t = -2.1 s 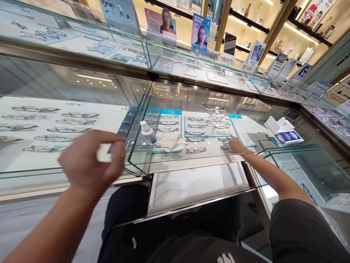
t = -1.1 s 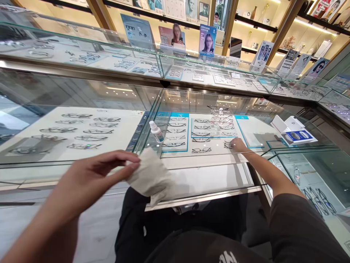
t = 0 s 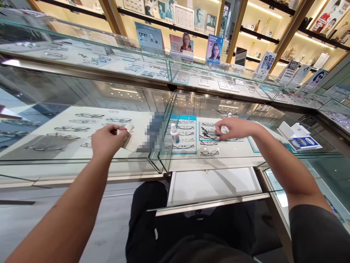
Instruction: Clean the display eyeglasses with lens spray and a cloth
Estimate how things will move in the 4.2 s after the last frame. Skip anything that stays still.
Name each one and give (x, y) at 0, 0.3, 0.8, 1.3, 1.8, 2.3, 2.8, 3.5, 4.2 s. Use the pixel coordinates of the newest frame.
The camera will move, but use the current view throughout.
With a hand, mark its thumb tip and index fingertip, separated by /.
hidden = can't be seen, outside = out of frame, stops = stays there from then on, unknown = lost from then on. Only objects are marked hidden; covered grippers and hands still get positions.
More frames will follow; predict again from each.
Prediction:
white cleaning cloth: (130, 138) (134, 139) (134, 139) (134, 140) (135, 141) (135, 139) (138, 139) (135, 138) (133, 140)
thin dark-framed eyeglasses: (211, 134) (203, 116) (203, 117) (203, 117) (204, 116) (204, 116) (206, 118) (205, 120) (207, 122)
right hand: (220, 139)/(221, 137) (209, 120)/(209, 119) (208, 121)/(208, 120) (208, 123)/(206, 118) (209, 123)/(210, 122) (207, 116)/(208, 118) (207, 118)/(207, 117) (211, 123)/(209, 123) (210, 120)/(208, 117)

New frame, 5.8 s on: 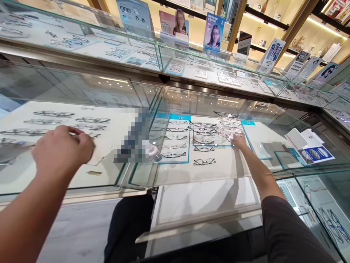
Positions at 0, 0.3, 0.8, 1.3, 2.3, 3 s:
white cleaning cloth: (100, 151) (107, 148) (117, 138) (121, 136) (122, 142) (121, 142)
thin metal-framed eyeglasses: (231, 141) (231, 140) (223, 150) (199, 202) (201, 113) (203, 115)
left hand: (83, 134)/(80, 134) (87, 131)/(84, 130) (98, 128)/(96, 126) (102, 128)/(102, 126) (104, 131)/(102, 130) (105, 131)/(101, 130)
right hand: (233, 139)/(232, 138) (232, 141)/(232, 143) (227, 153)/(225, 154) (210, 203)/(210, 204) (207, 114)/(207, 117) (207, 116)/(208, 118)

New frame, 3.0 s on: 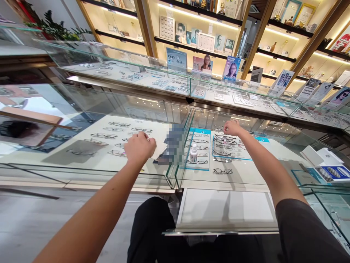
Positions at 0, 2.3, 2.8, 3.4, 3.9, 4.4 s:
white cleaning cloth: (159, 148) (149, 150) (155, 146) (157, 145) stops
silver-framed eyeglasses: hidden hidden (225, 150) (208, 208) (223, 122) (222, 125)
left hand: (151, 138)/(148, 138) (143, 140)/(137, 142) (147, 138)/(142, 139) (150, 137)/(145, 137) stops

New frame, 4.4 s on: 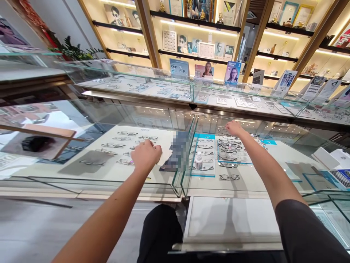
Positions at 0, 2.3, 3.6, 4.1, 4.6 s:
white cleaning cloth: (165, 153) (149, 152) stops
small lens spray bottle: (199, 161) (124, 142) hidden (126, 140) (128, 143)
black-framed eyeglasses: (230, 178) (227, 175) (208, 222) (204, 137) (203, 137)
left hand: (157, 146)/(154, 147) (133, 148)/(121, 142) unknown
right hand: (226, 127)/(225, 133) (230, 178)/(226, 165) (220, 218)/(213, 213) (208, 140)/(205, 136) (207, 139)/(204, 135)

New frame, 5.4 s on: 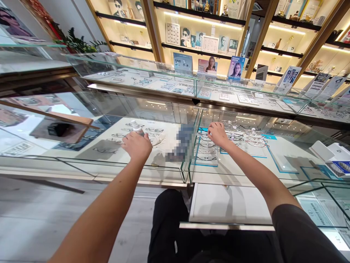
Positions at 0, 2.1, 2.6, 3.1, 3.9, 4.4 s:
black-framed eyeglasses: hidden (229, 150) (227, 150) (208, 214) (208, 122) (208, 123)
right hand: (208, 133)/(208, 135) (229, 150)/(228, 147) (231, 153)/(228, 150) (219, 207)/(216, 203) (211, 123)/(208, 122) (210, 123)/(210, 122)

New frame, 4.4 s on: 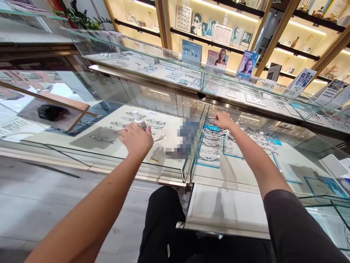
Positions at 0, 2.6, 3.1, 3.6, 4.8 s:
small lens spray bottle: (141, 123) (132, 123) (132, 123) (133, 122) (142, 123)
dark-framed eyeglasses: hidden (230, 149) hidden hidden (217, 110)
left hand: (148, 127)/(135, 125) (143, 128)/(125, 125) unknown
right hand: (215, 121)/(215, 120) (222, 151)/(224, 146) unknown

